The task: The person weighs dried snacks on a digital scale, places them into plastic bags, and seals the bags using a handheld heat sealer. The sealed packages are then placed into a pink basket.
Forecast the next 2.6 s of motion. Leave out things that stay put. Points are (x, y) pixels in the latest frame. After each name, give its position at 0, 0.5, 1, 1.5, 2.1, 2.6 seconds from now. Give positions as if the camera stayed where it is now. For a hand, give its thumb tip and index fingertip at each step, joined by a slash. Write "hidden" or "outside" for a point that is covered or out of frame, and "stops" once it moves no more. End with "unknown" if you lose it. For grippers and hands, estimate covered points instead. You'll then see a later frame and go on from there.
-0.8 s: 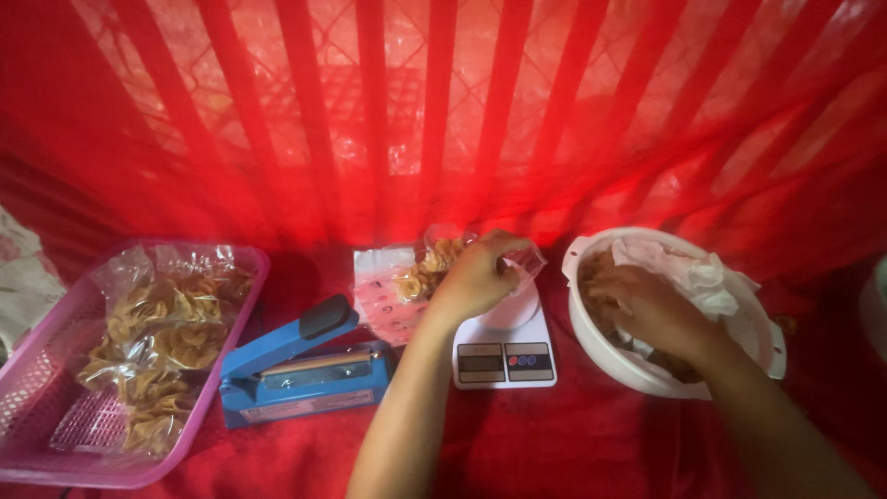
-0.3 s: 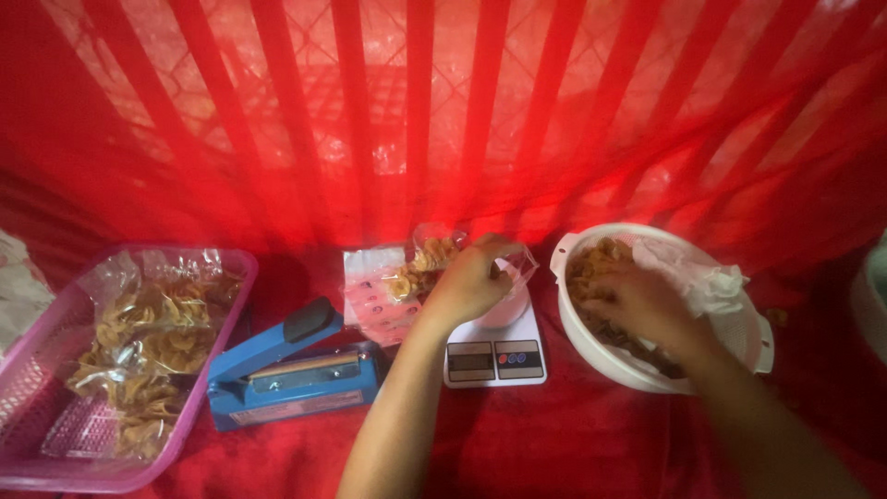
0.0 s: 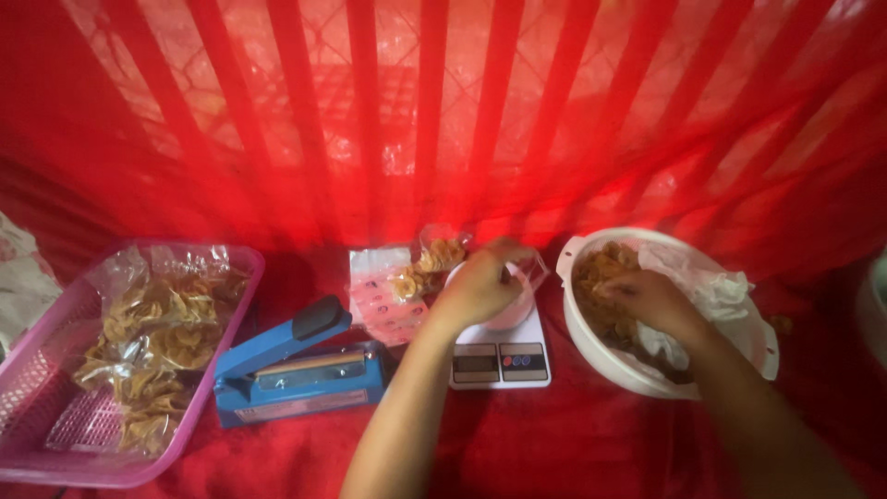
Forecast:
small clear plastic bag: (517, 284) (524, 300) (520, 291) (518, 287) (525, 301) (519, 287)
dried snack chip: (599, 290) (533, 282) (527, 285) (526, 277) hidden hidden
dried snack chip: hidden hidden hidden (622, 264) (541, 290) (527, 279)
left hand: (517, 285)/(534, 253) (537, 295)/(543, 270) (534, 291)/(541, 260) (525, 282)/(531, 257) (545, 294)/(548, 274) (529, 288)/(533, 258)
right hand: (603, 294)/(601, 289) (553, 281)/(539, 272) (566, 269)/(554, 256) (625, 269)/(623, 266) (558, 285)/(542, 272) (619, 311)/(613, 301)

